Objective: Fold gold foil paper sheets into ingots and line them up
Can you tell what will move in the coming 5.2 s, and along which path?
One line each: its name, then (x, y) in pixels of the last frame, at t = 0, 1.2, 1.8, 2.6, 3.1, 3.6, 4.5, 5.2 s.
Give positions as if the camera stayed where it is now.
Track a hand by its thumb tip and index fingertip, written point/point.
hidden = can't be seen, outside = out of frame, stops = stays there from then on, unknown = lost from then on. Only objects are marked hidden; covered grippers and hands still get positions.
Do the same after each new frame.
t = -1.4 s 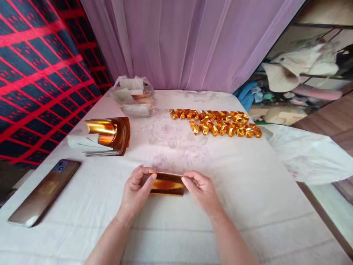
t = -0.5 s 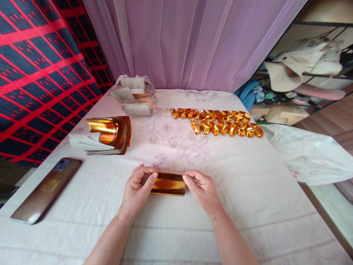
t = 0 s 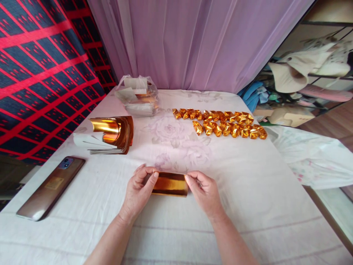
left hand: (156, 174)/(157, 174) (159, 173)/(160, 175) (159, 173)/(161, 174) stops
right hand: (186, 176)/(185, 183) (189, 174)/(188, 182) (189, 174)/(188, 182) (188, 172)/(188, 179) (187, 173)/(189, 179) (189, 174)/(184, 176) (184, 184)/(184, 177) (191, 194)/(182, 178)

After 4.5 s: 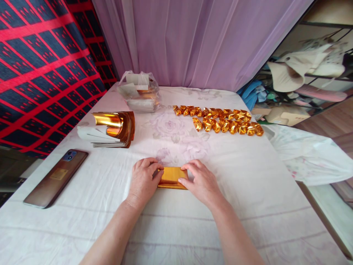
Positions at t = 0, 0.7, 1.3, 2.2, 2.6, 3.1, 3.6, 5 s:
left hand: (159, 170)/(163, 169) (160, 170)/(163, 169) (160, 170)/(162, 169) (160, 170)/(163, 169) (160, 170)/(162, 169) (160, 170)/(162, 169) (172, 183)/(164, 169) (157, 187)/(162, 171)
right hand: (182, 178)/(182, 171) (188, 187)/(180, 172) (189, 184)/(180, 172) (180, 189)/(180, 172) (194, 188)/(180, 173) (182, 178)/(184, 176) (178, 186)/(183, 176) (183, 186)/(183, 176)

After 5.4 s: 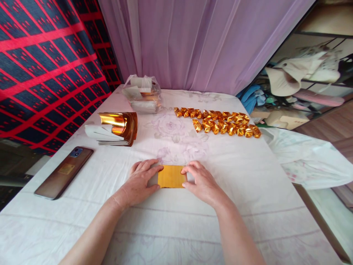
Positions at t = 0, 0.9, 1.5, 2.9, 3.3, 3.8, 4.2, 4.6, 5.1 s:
left hand: (154, 184)/(164, 169) (156, 181)/(163, 166) (155, 180)/(162, 167) (158, 196)/(160, 189) (158, 195)/(160, 187) (157, 191)/(160, 187) (161, 187)/(162, 184) stops
right hand: (187, 183)/(182, 175) (165, 196)/(163, 182) (187, 195)/(185, 182) (187, 196)/(184, 183) (172, 200)/(169, 185) (188, 191)/(183, 184) (187, 185)/(183, 184) stops

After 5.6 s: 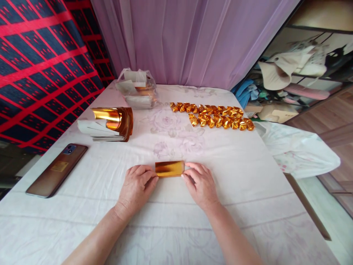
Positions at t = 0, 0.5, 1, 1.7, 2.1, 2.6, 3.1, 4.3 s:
left hand: (156, 176)/(157, 178) (157, 174)/(156, 178) (158, 174)/(155, 179) (157, 174)/(155, 179) (157, 174)/(154, 179) (156, 174)/(153, 177) (161, 177)/(170, 176) (162, 178)/(171, 176)
right hand: (184, 173)/(183, 176) (183, 172)/(185, 177) (183, 172)/(185, 176) (183, 172)/(185, 177) (183, 172)/(186, 177) (183, 171)/(186, 173) (184, 174)/(178, 174) (177, 174)/(178, 174)

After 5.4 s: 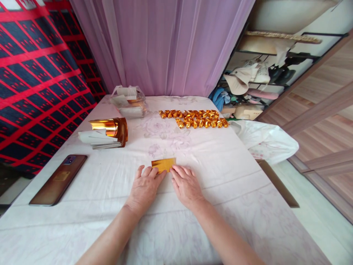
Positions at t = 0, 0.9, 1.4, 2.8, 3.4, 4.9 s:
left hand: (155, 178)/(165, 172) (141, 184)/(156, 176) (146, 182)/(156, 176) (154, 183)/(157, 175) (156, 186)/(157, 176) (151, 173)/(152, 172)
right hand: (173, 178)/(168, 170) (173, 179)/(169, 170) (164, 183)/(160, 171) (173, 183)/(171, 170) (162, 185)/(160, 171) (179, 171)/(178, 171)

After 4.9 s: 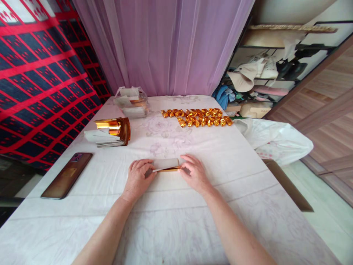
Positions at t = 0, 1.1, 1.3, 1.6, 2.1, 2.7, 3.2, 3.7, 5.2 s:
gold foil paper sheet: (167, 166) (168, 173) (168, 172) (168, 172) (168, 171) (167, 168) (167, 165) stops
left hand: (153, 171)/(154, 170) (152, 171)/(151, 160) (158, 175)/(161, 171) (168, 189)/(169, 173) (167, 186)/(169, 174) (162, 180)/(164, 177) (159, 177)/(162, 164) (174, 192)/(177, 177) (175, 196)/(176, 176)
right hand: (180, 169)/(179, 170) (180, 167)/(179, 169) (179, 166)/(179, 167) (179, 166)/(179, 166) (181, 172)/(178, 167) (177, 179)/(174, 176) (177, 170)/(176, 174) (176, 169)/(177, 174) (178, 168)/(178, 170)

